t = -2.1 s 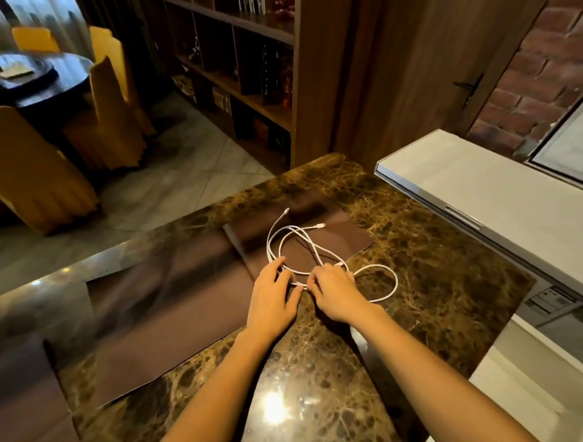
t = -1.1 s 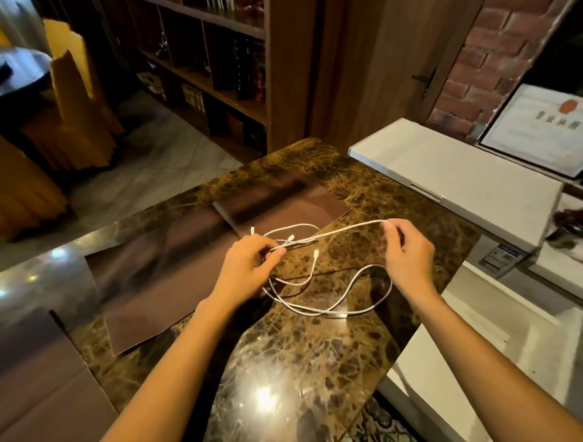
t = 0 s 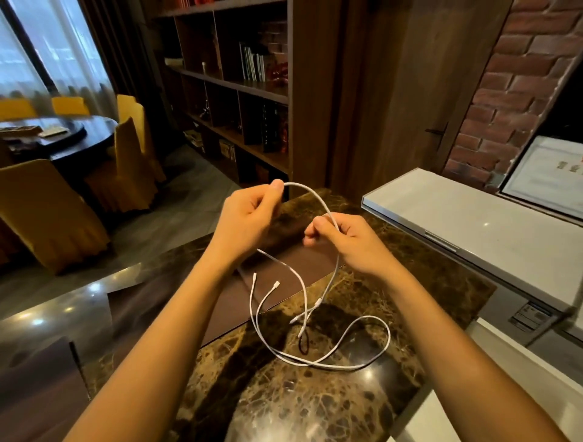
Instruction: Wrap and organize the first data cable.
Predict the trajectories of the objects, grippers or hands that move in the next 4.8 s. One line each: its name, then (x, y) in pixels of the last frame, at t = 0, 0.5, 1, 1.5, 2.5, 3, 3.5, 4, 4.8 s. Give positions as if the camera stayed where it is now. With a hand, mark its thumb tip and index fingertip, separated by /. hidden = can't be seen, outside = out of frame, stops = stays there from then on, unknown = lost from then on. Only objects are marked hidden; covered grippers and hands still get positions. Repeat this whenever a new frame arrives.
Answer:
white data cable: (305, 189) (257, 221) (252, 267) (338, 288) (351, 286) (337, 297) (341, 280) (339, 273) (368, 267)
left hand: (279, 182)/(270, 219) (206, 228)/(209, 236) (315, 231)/(320, 237) (344, 286)/(361, 286) (365, 277)/(351, 284) (371, 240)/(335, 264) (353, 230)/(333, 265) (347, 232)/(327, 270) (366, 294)/(369, 328)
right hand: (316, 220)/(306, 228) (368, 226)/(371, 250) (328, 239)/(321, 254) (353, 213)/(346, 228) (351, 247)/(334, 265) (335, 272)/(316, 304) (344, 265)/(330, 297) (342, 263)/(342, 296) (370, 223)/(354, 235)

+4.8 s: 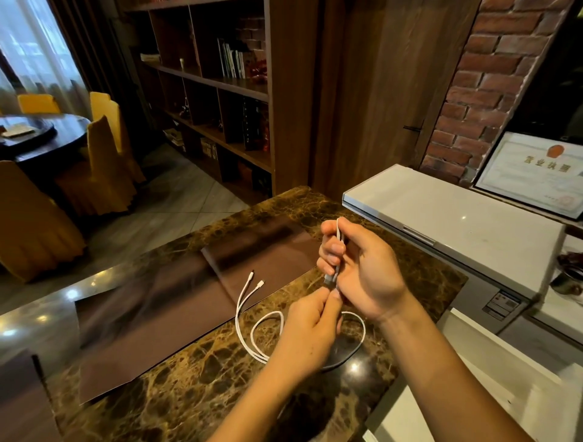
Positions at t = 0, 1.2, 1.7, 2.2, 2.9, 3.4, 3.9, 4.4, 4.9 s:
white data cable: (337, 264) (326, 290) (322, 282) (331, 254) (342, 237) (348, 231) (338, 249) (332, 247) (347, 226)
left hand: (336, 291)/(338, 325) (342, 219)/(309, 258) (332, 211)/(309, 260) (330, 260)/(332, 285) (341, 261)/(344, 284) (350, 225)/(335, 256) (354, 189)/(332, 229) (346, 176)/(322, 219) (333, 252)/(344, 250)
right hand: (337, 220)/(320, 232) (321, 262)/(310, 296) (318, 266)/(307, 296) (330, 210)/(319, 237) (343, 186)/(326, 211) (341, 193)/(323, 224) (336, 216)/(319, 241) (327, 222)/(318, 258) (347, 195)/(326, 224)

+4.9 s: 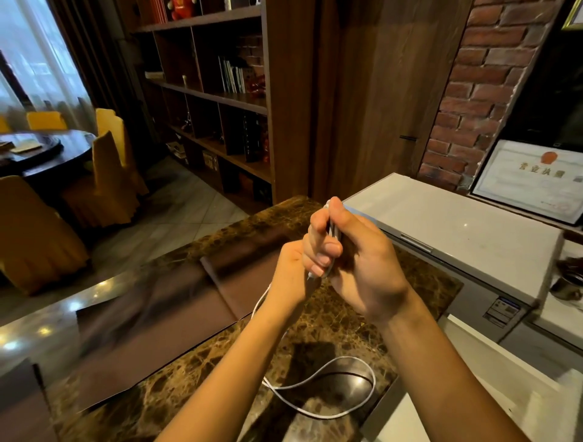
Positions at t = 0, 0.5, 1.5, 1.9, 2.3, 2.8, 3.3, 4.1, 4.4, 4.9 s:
white data cable: (332, 232) (338, 240) (311, 295) (292, 309) (282, 317) (297, 315) (309, 319) (310, 321) (311, 319) (322, 320)
left hand: (323, 258)/(331, 256) (328, 262)/(331, 298) (328, 231)/(306, 266) (316, 210)/(306, 257) (293, 192)/(296, 246) (318, 234)/(313, 261) (303, 289)/(322, 282) (292, 301)/(311, 289) (306, 311)/(316, 297) (316, 322)/(318, 292)
right hand: (328, 203)/(309, 231) (340, 192)/(319, 214) (316, 241)/(288, 276) (316, 247)/(268, 288) (281, 263)/(258, 318) (286, 283)/(285, 325) (317, 283)/(337, 327) (324, 283)/(318, 314) (327, 278)/(322, 311) (333, 281)/(326, 317)

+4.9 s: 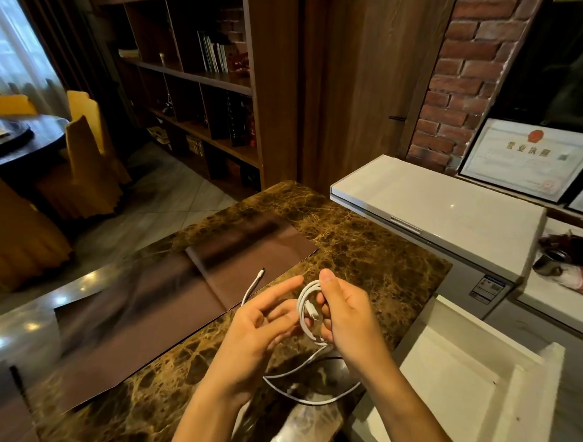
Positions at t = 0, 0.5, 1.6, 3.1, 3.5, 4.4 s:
white data cable: (312, 310) (302, 314) (306, 312) (296, 306) (293, 310) (265, 336)
left hand: (305, 312)/(307, 281) (291, 303)/(289, 289) (283, 274)/(306, 290) (272, 282)/(296, 275) (258, 288)/(279, 284) (226, 320)/(243, 322)
right hand: (322, 269)/(316, 306) (309, 278)/(295, 304) (314, 280)/(305, 306) (305, 306)/(303, 287) (324, 292)/(322, 280) (296, 312)/(300, 300)

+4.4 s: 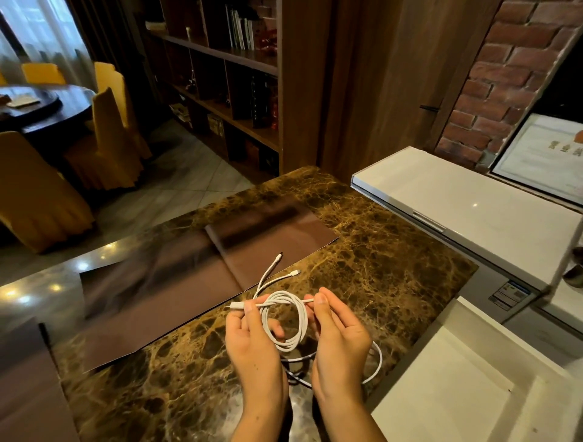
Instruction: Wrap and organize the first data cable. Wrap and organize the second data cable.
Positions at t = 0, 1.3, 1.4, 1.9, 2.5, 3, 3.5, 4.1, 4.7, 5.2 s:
white data cable: (283, 320) (177, 340) (177, 341) (177, 342) (180, 339) (201, 340) stops
white data cable: (305, 363) (305, 363) (305, 363) (305, 363) (305, 363) (308, 349) (321, 345) (313, 295) (368, 297) (338, 297)
left hand: (246, 301)/(263, 304) (183, 340)/(181, 332) (183, 339)/(179, 332) (182, 341)/(179, 333) (216, 319)/(212, 307) (262, 339)/(265, 331) (265, 300)/(278, 313) (312, 269)/(311, 296) (385, 250)/(392, 271) (362, 230)/(377, 245)
right hand: (316, 299)/(322, 287) (208, 329)/(206, 326) (207, 329)/(206, 323) (207, 331)/(208, 325) (238, 333)/(246, 306) (274, 341)/(269, 337) (274, 339)/(268, 339) (365, 212)/(348, 215) (390, 205)/(359, 201) (384, 216)/(368, 223)

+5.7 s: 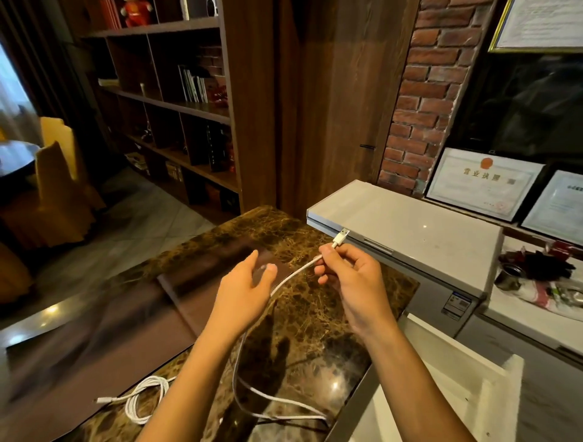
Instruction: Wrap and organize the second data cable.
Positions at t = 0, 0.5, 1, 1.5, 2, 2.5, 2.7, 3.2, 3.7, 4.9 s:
white data cable: (251, 337) (261, 362) (282, 345) (304, 346) (350, 271) (342, 275) (324, 316) (330, 276) (334, 280) (346, 243)
left hand: (271, 263)/(262, 249) (305, 261)/(310, 263) (325, 248)/(326, 258) (335, 250)/(337, 276) (355, 281)/(352, 305) (350, 275)/(339, 295) (340, 257)/(333, 275) (352, 214)/(321, 248) (362, 207)/(328, 240) (347, 269)/(352, 303)
right hand: (326, 247)/(318, 252) (327, 251)/(354, 210) (323, 254)/(328, 297) (343, 239)/(336, 259) (360, 201)/(343, 211) (341, 217)/(321, 239) (329, 230)/(312, 257) (329, 244)/(308, 272) (332, 242)/(318, 278) (346, 193)/(329, 216)

